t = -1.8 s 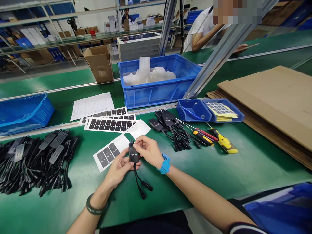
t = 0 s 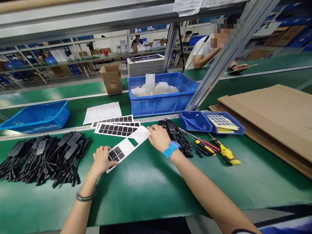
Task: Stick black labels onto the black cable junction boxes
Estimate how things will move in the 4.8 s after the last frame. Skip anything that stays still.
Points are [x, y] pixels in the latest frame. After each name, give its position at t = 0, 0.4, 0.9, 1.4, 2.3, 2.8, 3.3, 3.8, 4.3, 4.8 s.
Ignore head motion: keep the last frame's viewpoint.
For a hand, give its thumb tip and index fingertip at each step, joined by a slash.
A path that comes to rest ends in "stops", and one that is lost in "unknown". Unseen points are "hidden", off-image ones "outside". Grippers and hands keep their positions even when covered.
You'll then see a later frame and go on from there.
black cable junction box: hidden hidden [83, 144] [96, 146] [136, 157] [137, 158] [137, 158] [134, 156] [131, 154] hidden
black label: [119, 153] [120, 153] [131, 141] [136, 145] [136, 154] [136, 155] [137, 156] [134, 155] [131, 153] hidden
left hand: [117, 161]/[111, 150] [118, 163]/[112, 153] [88, 150]/[80, 144] [104, 148]/[99, 145] [139, 165]/[137, 152] [138, 165]/[138, 152] [139, 164]/[138, 151] [133, 158]/[135, 152] [132, 156]/[131, 151] [113, 163]/[108, 148]
right hand: [147, 135]/[144, 130] [118, 152]/[117, 149] [138, 139]/[139, 141] [141, 142]/[142, 143] [136, 148]/[140, 150] [136, 149]/[139, 150] [136, 150]/[139, 151] [132, 159]/[134, 144] [132, 159]/[127, 146] unknown

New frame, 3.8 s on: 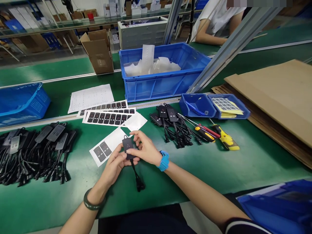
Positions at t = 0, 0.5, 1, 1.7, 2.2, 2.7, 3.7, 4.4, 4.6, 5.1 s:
black cable junction box: hidden hidden hidden [72, 138] [71, 135] [89, 140] [131, 149] [130, 149] [123, 146] [124, 143]
black label: [105, 149] [105, 149] [105, 149] [106, 148] [120, 133] [129, 141] [130, 150] [130, 150] [123, 147] [124, 145]
left hand: [127, 152]/[130, 143] [126, 148]/[125, 141] [107, 154]/[100, 139] [107, 156]/[98, 145] [84, 144]/[75, 140] unknown
right hand: [127, 152]/[128, 135] [127, 151]/[121, 138] unknown

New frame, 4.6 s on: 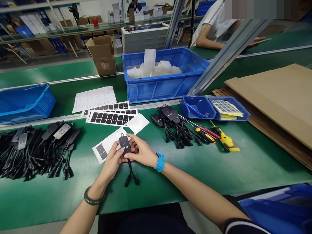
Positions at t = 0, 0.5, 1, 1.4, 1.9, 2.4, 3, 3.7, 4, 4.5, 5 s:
black cable junction box: hidden hidden hidden hidden hidden [83, 137] [126, 142] [130, 147] stops
black label: [101, 151] [101, 151] [101, 151] [101, 151] [103, 157] [128, 139] [131, 143] [132, 139] [130, 145] stops
white label sheet with cutout: [118, 136] [118, 136] [121, 136] [125, 136] [125, 138] [115, 141] stops
left hand: [125, 147]/[125, 142] [123, 145]/[124, 138] [104, 156]/[98, 145] [106, 157]/[101, 148] [97, 146]/[96, 142] [85, 140]/[79, 136] [131, 151]/[128, 138] [132, 154]/[132, 145] stops
right hand: [126, 152]/[125, 135] [126, 150]/[123, 134] [142, 125]/[138, 118] [105, 147]/[103, 144] [108, 150]/[107, 152] [133, 133]/[135, 135] [131, 135]/[134, 137] [134, 134]/[135, 135] [130, 137]/[132, 138] [130, 139]/[131, 138] [129, 139]/[132, 133]

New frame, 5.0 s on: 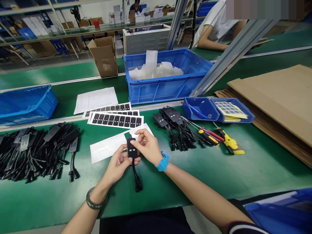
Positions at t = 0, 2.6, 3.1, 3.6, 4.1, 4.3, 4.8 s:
white sheet of black labels: [117, 120] [113, 125] [112, 120] [109, 173] [106, 179] stops
left hand: [134, 156]/[133, 147] [113, 143]/[115, 133] [109, 139]/[110, 130] [131, 168]/[131, 169] [128, 164]/[128, 167] [127, 164]/[128, 169] [125, 169]/[125, 173]
right hand: [132, 142]/[134, 135] [121, 127]/[123, 119] [126, 113]/[126, 116] [140, 166]/[137, 168] [137, 161]/[134, 162] [139, 163]/[138, 162] [133, 162]/[135, 161]

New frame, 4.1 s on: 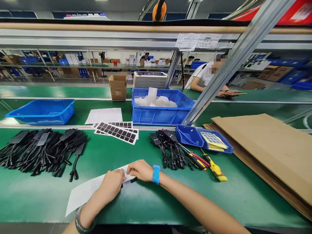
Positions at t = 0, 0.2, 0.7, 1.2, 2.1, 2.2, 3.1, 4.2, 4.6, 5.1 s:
black cable junction box: hidden hidden hidden hidden hidden hidden hidden [71, 129] [126, 145] [129, 143]
black label: hidden hidden hidden hidden hidden hidden [146, 153] [138, 135] [132, 141] [129, 139]
black label: hidden hidden hidden hidden hidden hidden [138, 159] [127, 130] stops
white sheet of black labels: [100, 187] [99, 185] [99, 185] [106, 184] [110, 178] [110, 176] [114, 168] [113, 141] stops
left hand: [123, 175]/[123, 179] [122, 175]/[122, 181] [120, 178]/[119, 183] [108, 183]/[103, 188] [82, 184]/[82, 188] [81, 181]/[81, 185] [84, 169]/[86, 171] [90, 142]/[88, 136] [132, 161]/[131, 153] [134, 169]/[133, 157]
right hand: [131, 174]/[128, 175] [133, 177]/[132, 176] [127, 174]/[129, 174] [129, 172]/[129, 174] [131, 170]/[130, 173] [132, 172]/[131, 173] [146, 154]/[147, 153] [148, 135]/[149, 137] [136, 144]/[138, 147] [131, 152]/[134, 154]

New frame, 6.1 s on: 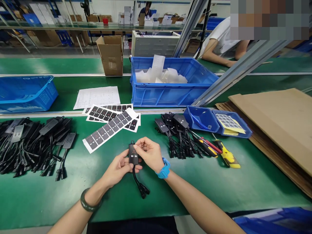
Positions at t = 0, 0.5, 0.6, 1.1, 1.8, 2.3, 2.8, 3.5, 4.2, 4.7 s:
black cable junction box: [133, 155] [131, 153] [129, 152] [128, 148] [155, 132] stops
black cable junction box: [69, 140] [69, 140] [69, 140] [69, 140] [69, 140] [72, 139] [99, 138] [128, 151] stops
black label: [133, 155] [131, 153] [129, 152] [128, 148] [155, 132] stops
black label: [127, 116] [127, 116] [127, 116] [127, 116] [127, 116] [138, 119] [129, 144] [128, 151] stops
left hand: [137, 163]/[138, 150] [131, 157]/[134, 148] [128, 152]/[131, 145] [125, 146]/[129, 142] [120, 146]/[119, 135] [79, 141]/[73, 137] [107, 142]/[105, 136] [131, 161]/[132, 148] stops
right hand: [134, 145]/[135, 147] [128, 155]/[131, 137] [126, 163]/[128, 137] [127, 156]/[128, 135] [126, 113]/[126, 112] [146, 116]/[146, 117] [132, 135]/[135, 138] [128, 142]/[130, 144] stops

